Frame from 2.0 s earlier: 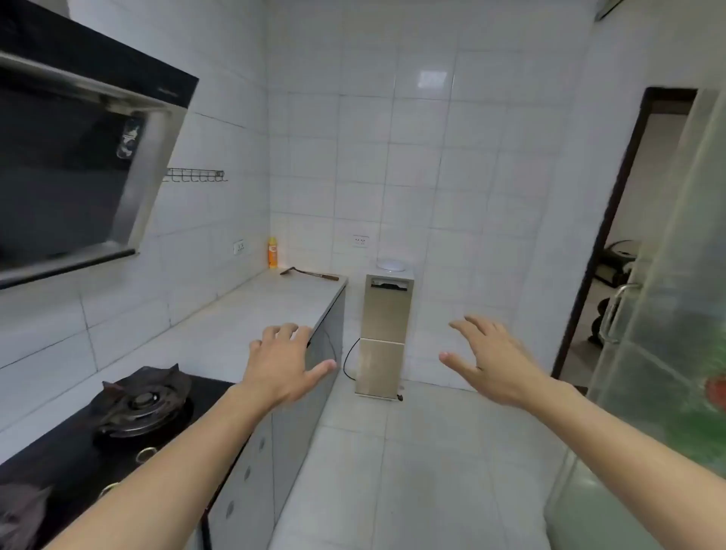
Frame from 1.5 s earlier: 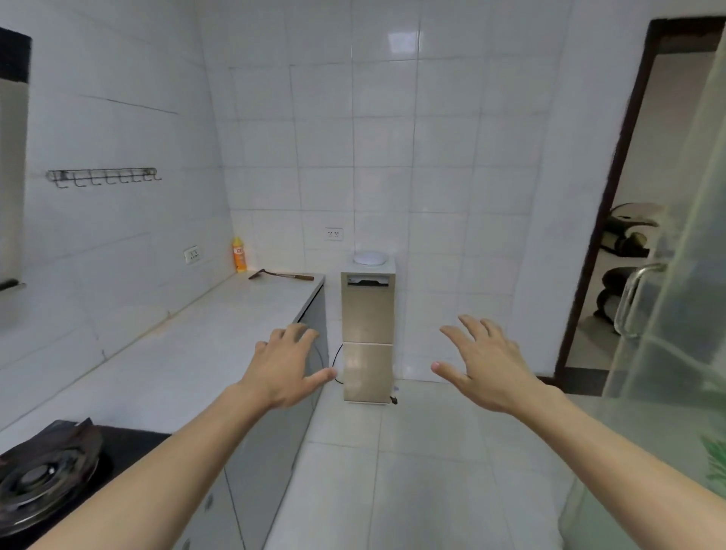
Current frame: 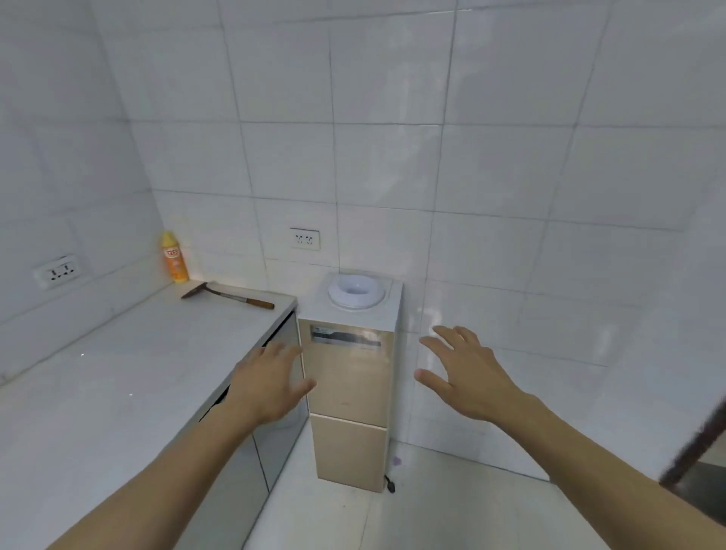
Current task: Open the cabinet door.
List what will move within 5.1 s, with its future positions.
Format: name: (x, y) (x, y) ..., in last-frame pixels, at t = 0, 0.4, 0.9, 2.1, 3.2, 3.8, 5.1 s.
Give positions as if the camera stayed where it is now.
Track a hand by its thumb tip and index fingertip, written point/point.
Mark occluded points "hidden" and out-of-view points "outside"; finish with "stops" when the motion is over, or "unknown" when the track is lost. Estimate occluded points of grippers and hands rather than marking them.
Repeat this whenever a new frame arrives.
grey cabinet door with black trim: (230, 501) (230, 501) (230, 501) (230, 501) (230, 501) (226, 508) (276, 491)
left hand: (315, 376)/(301, 345) (254, 338)/(237, 320) (202, 322)/(182, 314) (79, 508)/(40, 522) outside/(61, 545) outside/(62, 549) (153, 528)/(123, 502)
right hand: (416, 369)/(421, 335) (323, 315)/(326, 297) (261, 289)/(261, 282) (168, 411)/(160, 411) (174, 455)/(146, 495) (164, 458)/(148, 493) (254, 487)/(252, 451)

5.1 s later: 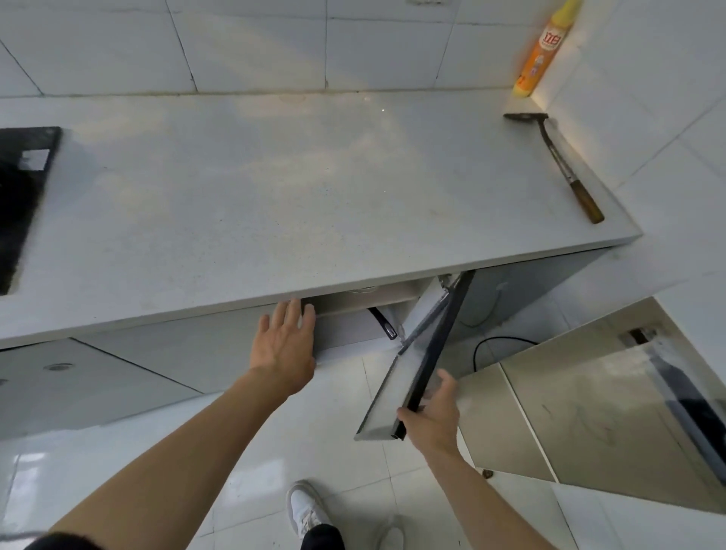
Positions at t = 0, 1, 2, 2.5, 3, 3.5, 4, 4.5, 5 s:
grey cabinet door with black trim: (411, 365) (480, 370) (458, 363) stops
grey cabinet door with black trim: (204, 352) (204, 352) (204, 352) (204, 352) (204, 352) (216, 356) (186, 397) (157, 432) (118, 467)
left hand: (308, 350)/(307, 301) (419, 379)/(420, 338) (294, 332)/(278, 307) (239, 302)/(278, 308) (241, 301)/(278, 297) (279, 342)/(280, 342) (250, 448)/(229, 448) outside/(151, 544) outside
right hand: (399, 413)/(428, 375) (512, 426)/(538, 386) (390, 329)/(398, 293) (344, 286)/(341, 257) (353, 289)/(345, 268) (346, 298)/(340, 269) (299, 364)/(289, 328) (258, 409)/(243, 372) (256, 413)/(245, 377)

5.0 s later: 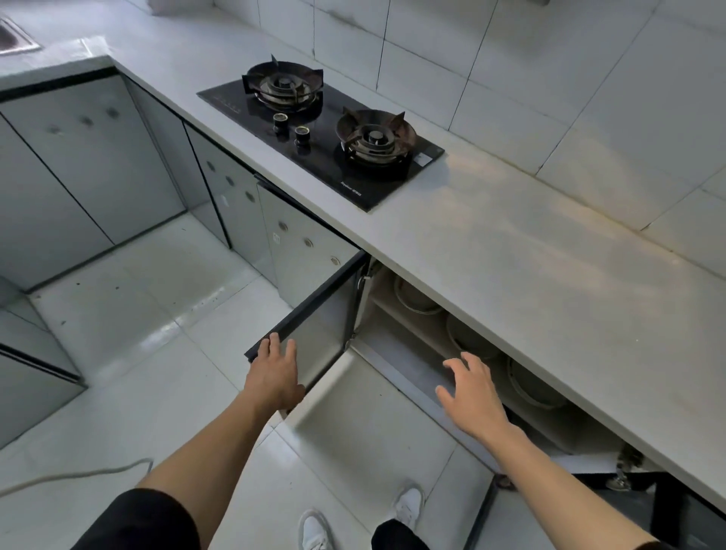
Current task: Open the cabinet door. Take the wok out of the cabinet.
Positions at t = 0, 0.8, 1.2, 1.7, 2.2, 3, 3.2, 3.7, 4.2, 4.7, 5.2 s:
grey cabinet door with black trim: (314, 335) (279, 323) stops
black wok with long handle: (513, 434) (513, 434) (513, 434) (513, 434) (513, 434) (493, 390) (494, 391) (485, 395) (474, 400) (466, 401) (450, 414)
left hand: (301, 386)/(288, 338) (382, 383)/(373, 351) (452, 398)/(439, 365) (470, 419)/(470, 394) (456, 412)/(462, 396) (453, 409)/(460, 395) (450, 409)/(458, 395) (441, 408)/(452, 398) (422, 406)/(435, 405) (416, 401)/(431, 407) (398, 415)/(415, 421)
right hand: (439, 383)/(447, 357) (529, 439)/(541, 415) (554, 476)/(564, 453) (517, 462)/(533, 449) (473, 429)/(487, 420) (500, 449)/(504, 427) (497, 448)/(501, 426) (489, 476)/(492, 448) (485, 486)/(486, 457) (490, 484)/(486, 459) (486, 505)/(477, 473)

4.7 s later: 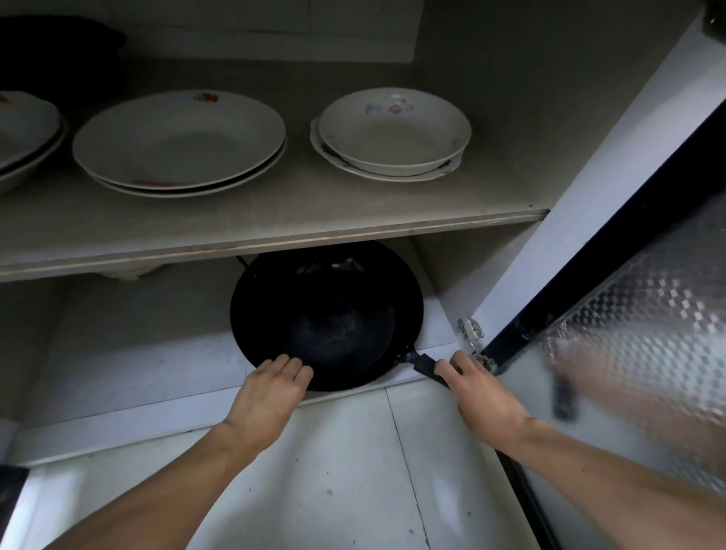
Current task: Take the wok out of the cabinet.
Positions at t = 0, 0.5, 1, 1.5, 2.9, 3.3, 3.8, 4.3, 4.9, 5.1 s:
black wok with long handle: (328, 314) (309, 368) hidden hidden hidden hidden hidden hidden hidden hidden
left hand: (251, 417)/(288, 395) (191, 533)/(251, 487) unknown
right hand: (485, 400)/(443, 370) (545, 468)/(468, 424) unknown

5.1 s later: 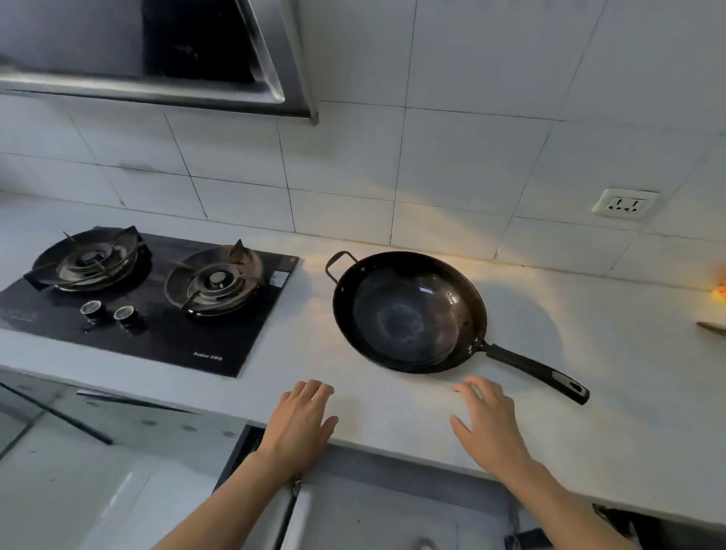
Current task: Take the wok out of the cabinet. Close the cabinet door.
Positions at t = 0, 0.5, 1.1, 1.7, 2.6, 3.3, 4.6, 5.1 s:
grey cabinet door with black trim: (255, 499) (255, 499) (241, 539) (269, 549) (346, 485) (337, 469) stops
left hand: (336, 417)/(334, 392) (232, 499)/(230, 476) outside outside (343, 485)/(345, 476) (369, 468)/(370, 467) (383, 489)/(403, 447) (386, 494)/(403, 450)
right hand: (453, 425)/(455, 396) (361, 481)/(370, 448) (355, 527)/(363, 490) (415, 537)/(420, 500) (448, 522)/(468, 475) (470, 515)/(472, 464) outside outside

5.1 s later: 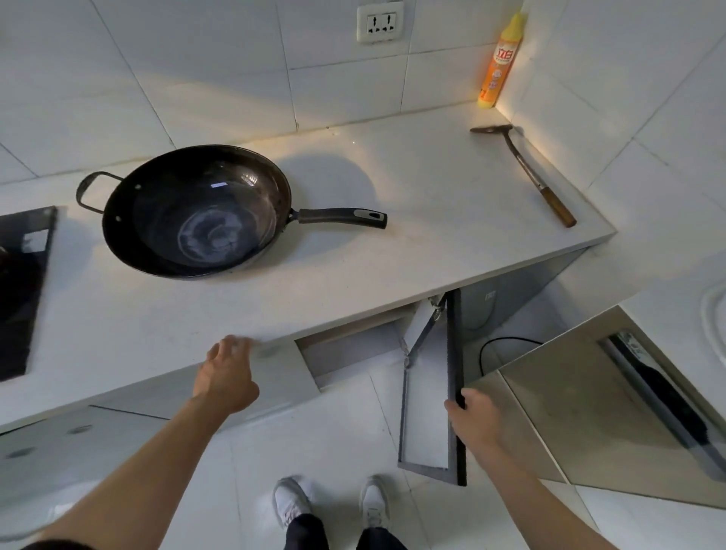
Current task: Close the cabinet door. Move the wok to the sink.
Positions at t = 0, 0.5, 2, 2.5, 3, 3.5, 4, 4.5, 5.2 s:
grey cabinet door with black trim: (433, 391) (382, 356) (359, 349) (361, 351) (361, 351) (361, 351) hidden hidden hidden
black wok with long handle: (197, 211) (197, 211) (197, 211) (197, 211) (197, 211) (197, 211) (199, 212) (208, 226) (185, 224)
left hand: (242, 384)/(249, 342) (235, 385)/(244, 340) (237, 376)/(228, 337) (167, 314)/(153, 277) (78, 270)/(75, 237) (91, 234)/(90, 205) (62, 197)/(97, 164) (95, 210)/(128, 186) (33, 248)/(68, 206)
right hand: (446, 403)/(451, 398) (364, 352)/(365, 350) (355, 309)/(355, 317) (285, 267)/(283, 269) (239, 241)/(235, 208) (269, 198)/(269, 174) (287, 219)/(272, 184) (290, 227)/(281, 205) (293, 202)/(266, 181)

